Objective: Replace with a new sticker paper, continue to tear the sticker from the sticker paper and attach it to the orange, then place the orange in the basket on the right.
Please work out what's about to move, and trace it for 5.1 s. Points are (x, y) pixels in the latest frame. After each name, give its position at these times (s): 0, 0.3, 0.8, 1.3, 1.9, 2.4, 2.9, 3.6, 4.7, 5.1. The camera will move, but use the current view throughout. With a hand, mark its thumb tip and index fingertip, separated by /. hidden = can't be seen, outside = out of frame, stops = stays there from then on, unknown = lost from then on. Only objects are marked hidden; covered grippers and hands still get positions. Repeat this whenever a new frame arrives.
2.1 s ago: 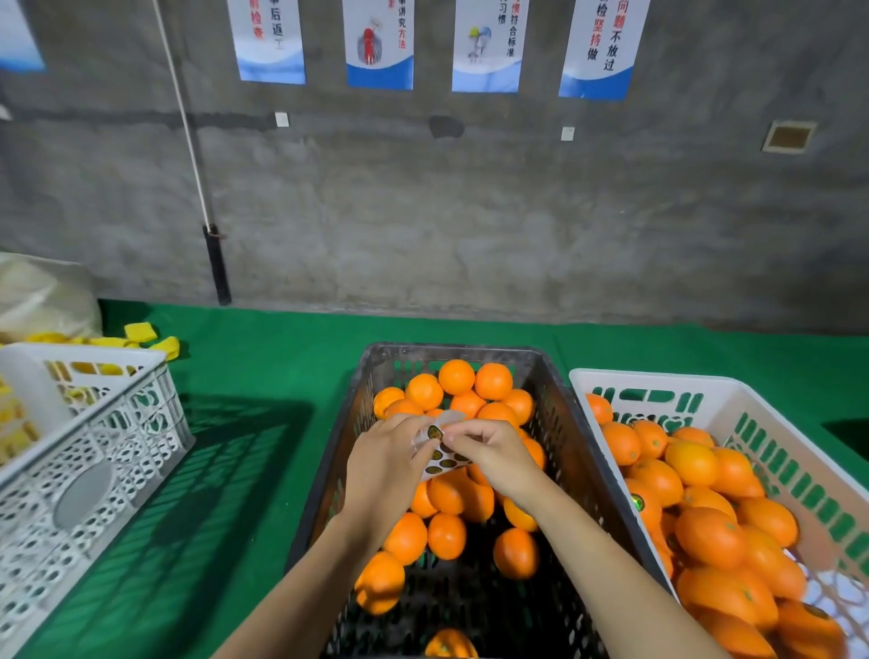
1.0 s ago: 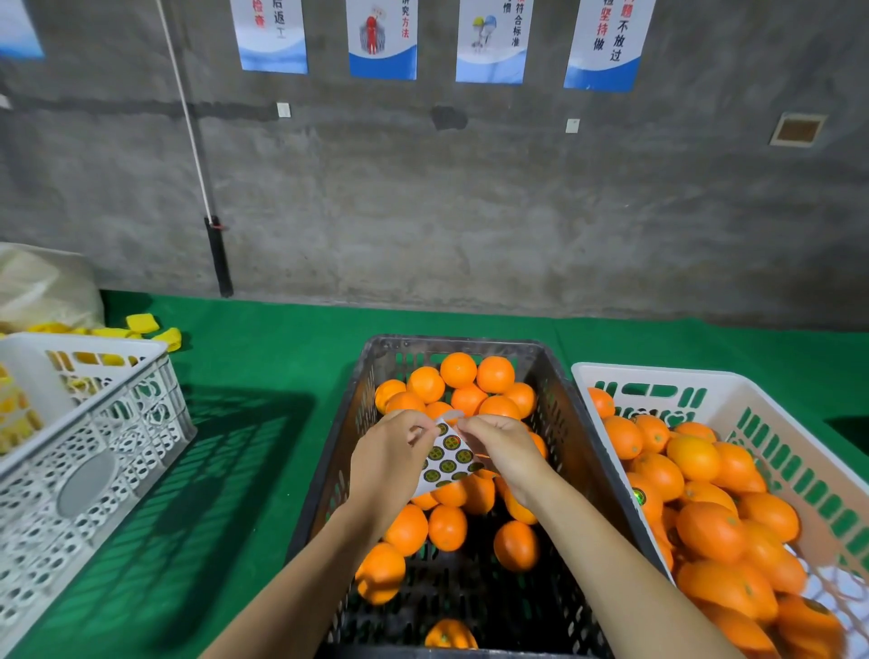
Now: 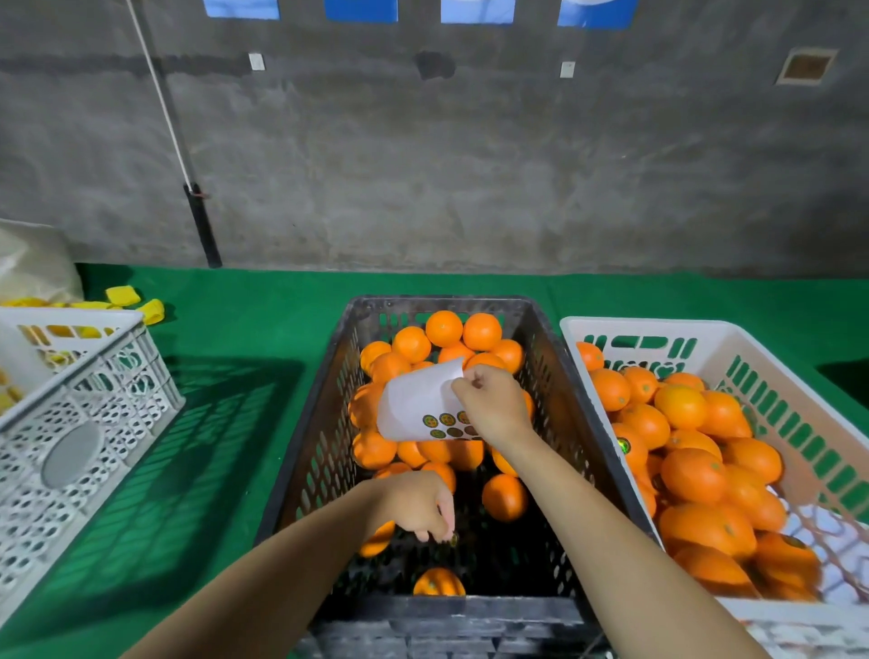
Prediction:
white sticker sheet: (424, 405) (421, 401) (411, 413) (409, 415) (473, 466) (400, 468) (421, 472) (423, 438) (421, 452) (422, 473)
orange: (439, 587) (439, 587) (439, 587) (440, 491) (441, 416) (444, 376) (488, 346) (799, 486) stops
left hand: (448, 531)/(450, 538) (448, 557)/(445, 566) unknown
right hand: (460, 385)/(481, 396) (455, 386)/(476, 397) (443, 392)/(463, 403) (444, 395)/(465, 404) (492, 406)/(485, 412) (434, 394)/(434, 357) (466, 339)/(471, 353) (545, 326)/(523, 338) (412, 404)/(422, 355) (425, 422)/(424, 428)

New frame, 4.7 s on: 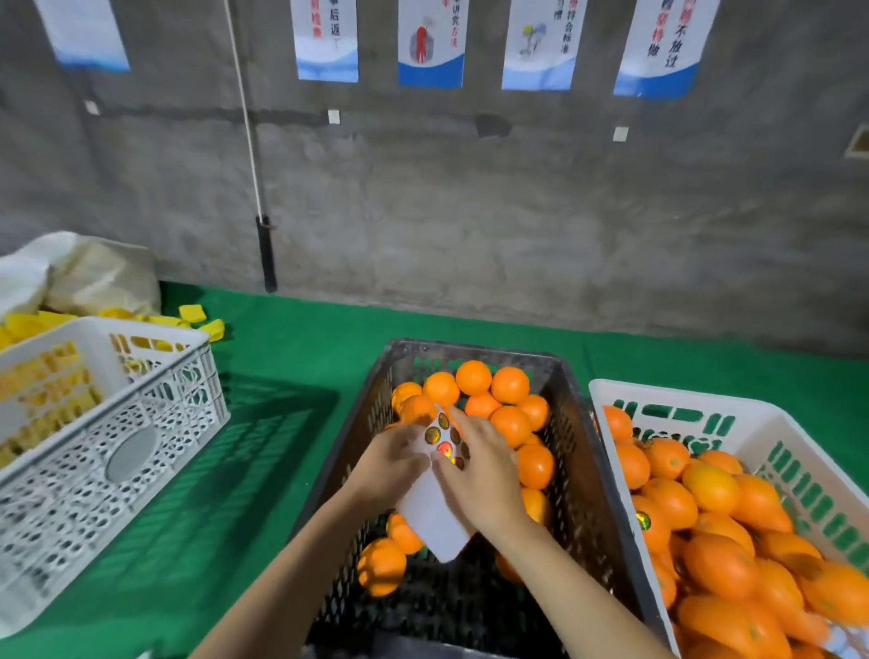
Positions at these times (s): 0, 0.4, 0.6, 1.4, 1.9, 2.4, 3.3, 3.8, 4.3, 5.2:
white sticker sheet: (437, 496) (436, 517) (429, 509) (412, 555) (415, 544) (414, 549) (462, 465) (455, 499) (432, 490) (441, 495)
orange: (534, 466) (534, 466) (534, 466) (534, 466) (534, 466) (536, 460) (579, 401) (684, 478) (672, 456) (672, 456)
left hand: (426, 458)/(437, 451) (434, 469)/(448, 453) (425, 468)/(449, 468) (417, 474)/(411, 486) (425, 470)/(418, 475) (424, 469)/(422, 475) (399, 431)/(405, 452) (396, 422)/(411, 451) (404, 409)/(407, 437) (429, 452)/(438, 440)
right hand: (434, 448)/(449, 402) (445, 467)/(443, 473) (442, 470)/(442, 493) (547, 445)/(539, 450) (558, 492)/(546, 490) (528, 471)/(534, 452) (557, 429)/(595, 389) (610, 450)/(640, 433) (562, 400)/(528, 420) (440, 463)/(442, 446)

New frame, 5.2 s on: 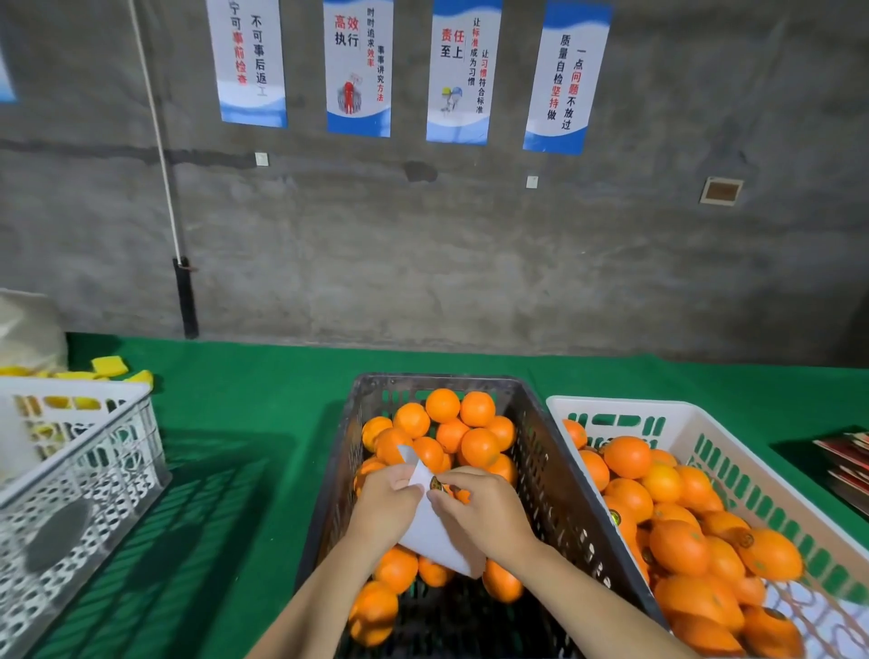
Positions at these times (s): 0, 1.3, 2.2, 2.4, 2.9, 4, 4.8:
white sticker sheet: (434, 523) (419, 517) (403, 623) (406, 627) (408, 625) (408, 607) (440, 540)
orange: (371, 476) (371, 476) (371, 476) (371, 476) (371, 482) (515, 422) (609, 471)
left hand: (418, 481)/(425, 468) (404, 493)/(416, 488) (420, 524)/(402, 541) (414, 522)/(399, 536) (416, 525)/(397, 535) (439, 509)/(416, 527) (419, 466)/(415, 475)
right hand: (431, 491)/(430, 474) (435, 499)/(446, 526) (391, 459)/(399, 469) (390, 481)/(392, 485) (387, 483)/(380, 468) (502, 446)/(528, 400) (455, 443)/(448, 433)

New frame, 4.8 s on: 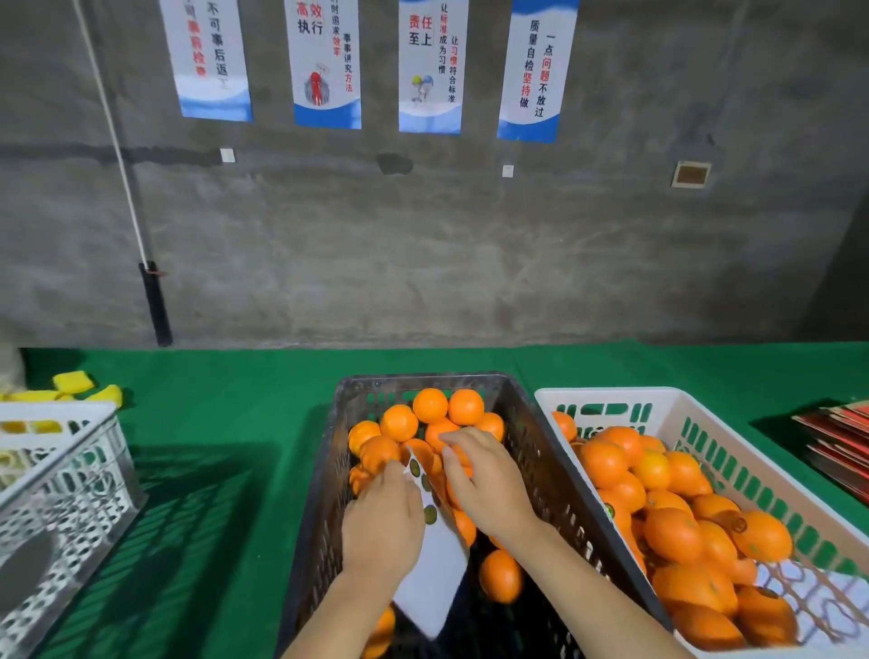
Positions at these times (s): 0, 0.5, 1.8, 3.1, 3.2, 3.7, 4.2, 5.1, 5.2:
white sticker sheet: (434, 550) (429, 543) (386, 481) (395, 482) (392, 480) (393, 510) (396, 517) (438, 541) (448, 534)
orange: (500, 576) (500, 576) (500, 576) (498, 581) (497, 584) (488, 442) (539, 483) (652, 572) (652, 572)
left hand: (408, 474)/(405, 484) (415, 479)/(423, 461) (383, 483)/(380, 446) (386, 491)/(385, 456) (385, 489)/(385, 455) (378, 484)/(380, 447) (378, 486)/(379, 446) (394, 495)/(408, 502) (404, 493)/(418, 490)
right hand: (445, 448)/(437, 437) (422, 481)/(422, 467) (495, 542)/(501, 548) (511, 604)/(492, 552) (505, 602)/(494, 556) (476, 469)/(495, 423) (565, 446)/(609, 422) (420, 488)/(422, 471) (423, 490)/(424, 473)

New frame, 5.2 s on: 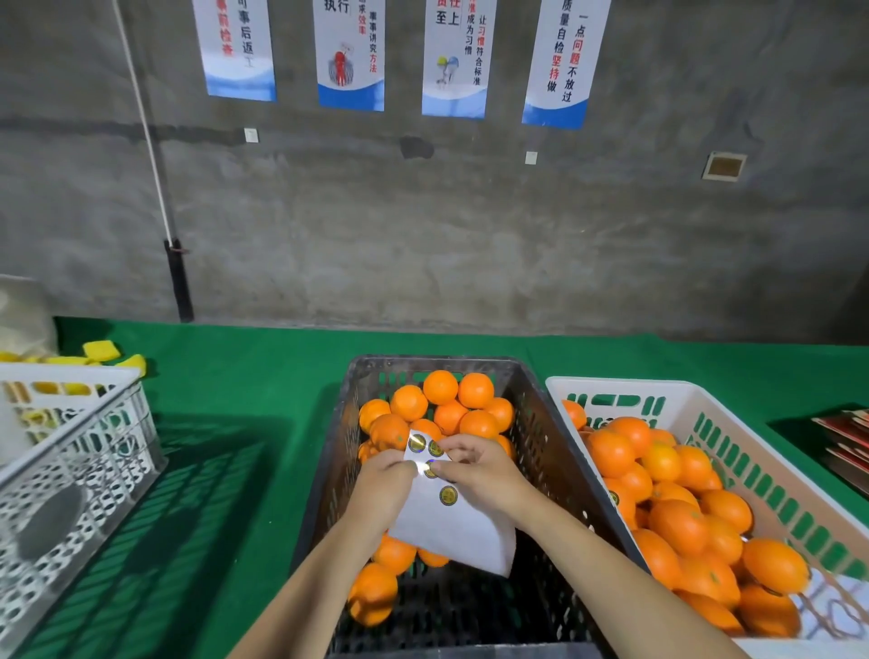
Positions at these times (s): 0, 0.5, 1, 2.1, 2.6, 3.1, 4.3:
white sticker sheet: (452, 510) (441, 520) (433, 537) (431, 524) (434, 516) (404, 493) (417, 499)
left hand: (411, 467)/(425, 465) (414, 470)/(427, 479) (414, 463)/(427, 460) (419, 461)/(397, 485) (382, 443)/(386, 467) (383, 439)/(375, 452) (397, 443)/(385, 450)
right hand: (430, 466)/(431, 450) (428, 463)/(427, 443) (430, 463)/(425, 449) (422, 474)/(428, 461) (456, 434)/(463, 445) (486, 530)/(498, 529) (469, 555)/(479, 526)

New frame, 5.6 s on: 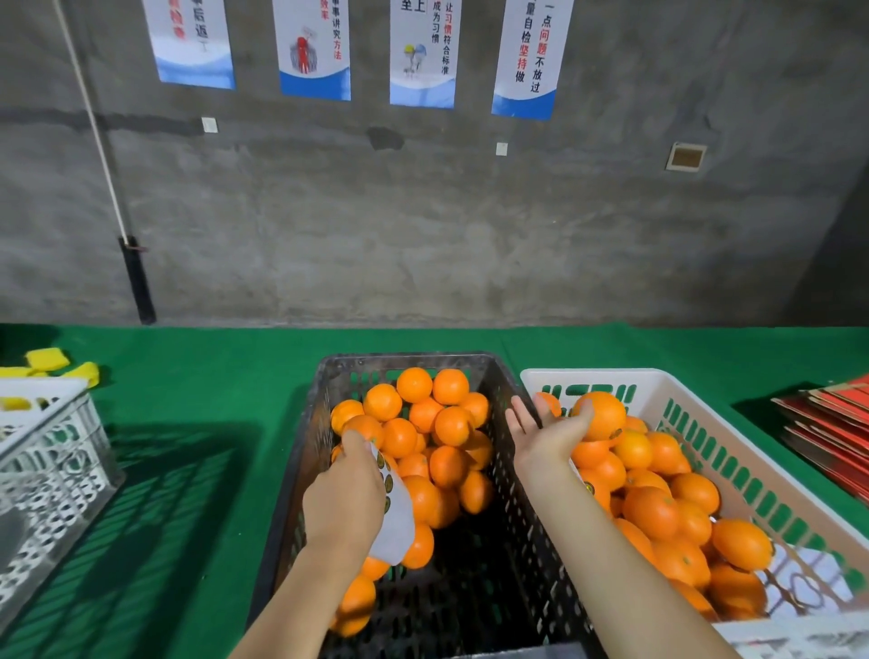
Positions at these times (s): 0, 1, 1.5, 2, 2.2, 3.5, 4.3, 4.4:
white sticker sheet: (392, 510) (417, 521) (404, 505) (396, 498) (397, 498) (397, 503) stops
orange: (454, 425) (454, 425) (454, 425) (454, 425) (454, 425) (453, 425) (469, 395) (491, 380)
left hand: (368, 451)/(362, 462) (383, 448)/(385, 472) (376, 449)/(382, 474) (367, 453)/(370, 464) (369, 456)/(369, 473) (371, 457)/(375, 476) (365, 455)/(369, 467) (372, 454)/(371, 465)
right hand: (579, 397)/(556, 399) (388, 462)/(387, 450) (391, 457)/(392, 454) (448, 428)/(446, 428) (464, 435)/(462, 428) (451, 413)/(465, 430) (490, 382)/(462, 404) (515, 371)/(482, 386)

